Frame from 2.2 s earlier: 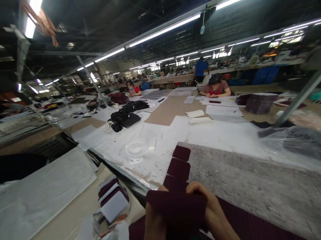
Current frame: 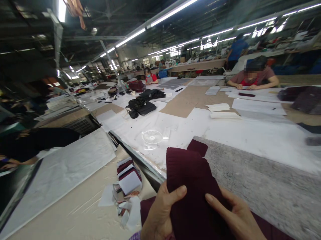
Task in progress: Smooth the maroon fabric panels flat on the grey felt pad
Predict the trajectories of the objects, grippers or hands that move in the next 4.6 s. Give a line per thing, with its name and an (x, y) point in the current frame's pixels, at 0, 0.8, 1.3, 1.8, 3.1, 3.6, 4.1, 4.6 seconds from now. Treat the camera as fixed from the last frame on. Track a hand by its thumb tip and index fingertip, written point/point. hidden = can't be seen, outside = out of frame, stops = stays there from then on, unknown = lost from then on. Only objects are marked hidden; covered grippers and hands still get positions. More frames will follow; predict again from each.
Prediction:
left hand: (188, 189)/(185, 169) (186, 189)/(181, 169) (183, 188)/(179, 169) (188, 190)/(186, 170) (190, 194)/(190, 178) (190, 193)/(192, 178) (185, 190)/(185, 173) (184, 194)/(188, 178)
right hand: (206, 192)/(199, 180) (209, 190)/(208, 190) (205, 192)/(206, 194) (214, 194)/(213, 194) (213, 195)/(215, 201) (212, 187)/(209, 173) (207, 188)/(207, 189) (212, 179)/(206, 162)

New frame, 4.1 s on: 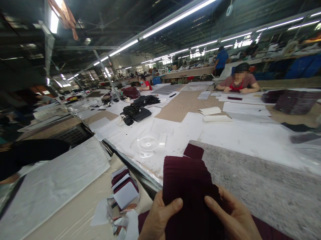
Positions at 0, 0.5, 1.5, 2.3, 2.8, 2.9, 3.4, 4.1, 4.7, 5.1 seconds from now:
stack of maroon fabric panels: (190, 199) (191, 202) (186, 201) (185, 205) (184, 200) (184, 199) (185, 201) (244, 200) (199, 172) hidden
left hand: (183, 199)/(182, 181) (183, 204)/(185, 186) (178, 203)/(178, 185) (178, 206)/(180, 190) (178, 204)/(179, 187) (178, 204)/(179, 186) (178, 194)/(177, 182) (181, 182)/(184, 179) (190, 183)/(189, 177) (190, 182)/(187, 175)
right hand: (205, 195)/(205, 195) (209, 185)/(203, 168) (202, 200)/(204, 208) (207, 193)/(204, 173) (198, 200)/(191, 184) (198, 200)/(190, 183) (196, 192)/(195, 179) (236, 183)/(236, 185) (196, 163)/(196, 167) unknown

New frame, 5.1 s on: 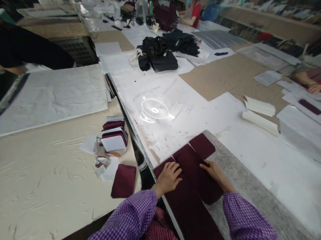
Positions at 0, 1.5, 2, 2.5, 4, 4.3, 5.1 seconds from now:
stack of maroon fabric panels: hidden (194, 172) (193, 175) (192, 177) (191, 177) (188, 178) (192, 177)
left hand: (181, 179)/(182, 170) (182, 177)/(183, 164) (182, 177)/(182, 165) (181, 177)/(182, 165) (181, 177)/(188, 171) (183, 175)/(186, 169) (201, 174)/(206, 165)

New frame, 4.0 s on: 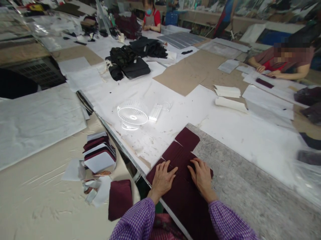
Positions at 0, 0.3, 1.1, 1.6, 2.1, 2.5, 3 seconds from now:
stack of maroon fabric panels: (184, 172) (181, 174) (185, 171) (181, 164) stops
left hand: (173, 175)/(178, 167) (174, 173)/(176, 166) (190, 166)/(193, 156) (187, 167)/(189, 156) (104, 196)/(101, 194) (114, 192)/(107, 193) (114, 192)/(111, 193)
right hand: (189, 165)/(191, 160) (183, 164)/(190, 154) (196, 168)/(200, 158) (196, 171)/(200, 160) (173, 160)/(175, 147) (163, 150)/(166, 139) (160, 145)/(163, 135)

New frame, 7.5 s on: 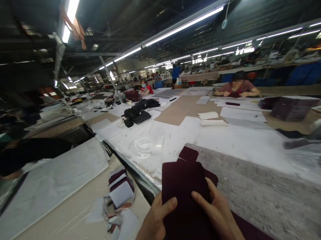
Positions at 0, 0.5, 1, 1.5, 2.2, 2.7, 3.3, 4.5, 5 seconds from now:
stack of maroon fabric panels: (186, 200) (181, 201) (178, 204) (177, 200) (178, 200) (177, 199) (175, 197) (175, 200) (171, 197)
left hand: (176, 197)/(178, 184) (175, 190)/(176, 179) (172, 196)/(173, 184) (171, 195)/(173, 183) (171, 195)/(172, 184) (171, 192)/(173, 181) (169, 191)/(170, 180) (167, 195)/(171, 185) (165, 191)/(166, 181)
right hand: (193, 188)/(194, 175) (194, 193)/(198, 173) (194, 195)/(193, 184) (187, 197)/(183, 188) (186, 197)/(183, 185) (186, 195)/(185, 188) (188, 188)/(189, 188) (187, 190)/(188, 178) (182, 192)/(180, 194)

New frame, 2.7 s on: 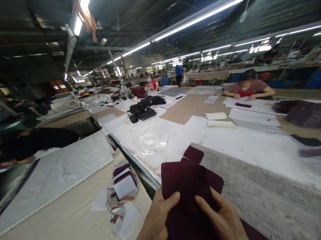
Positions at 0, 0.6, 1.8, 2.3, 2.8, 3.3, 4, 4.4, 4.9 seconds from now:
stack of maroon fabric panels: (187, 200) (184, 197) (185, 201) (180, 197) (181, 200) (177, 195) (181, 202) (179, 196) (178, 198)
left hand: (182, 192)/(183, 181) (179, 191)/(179, 179) (178, 194)/(180, 185) (175, 191)/(175, 180) (177, 196)/(179, 186) (172, 191)/(173, 183) (174, 201)/(180, 191) (173, 193)/(176, 184) (153, 177)/(160, 175)
right hand: (195, 196)/(193, 188) (199, 190)/(199, 190) (198, 192)/(198, 179) (193, 193)/(189, 195) (196, 191)/(196, 179) (189, 193)/(188, 195) (204, 186)/(198, 173) (191, 192)/(187, 180) unknown

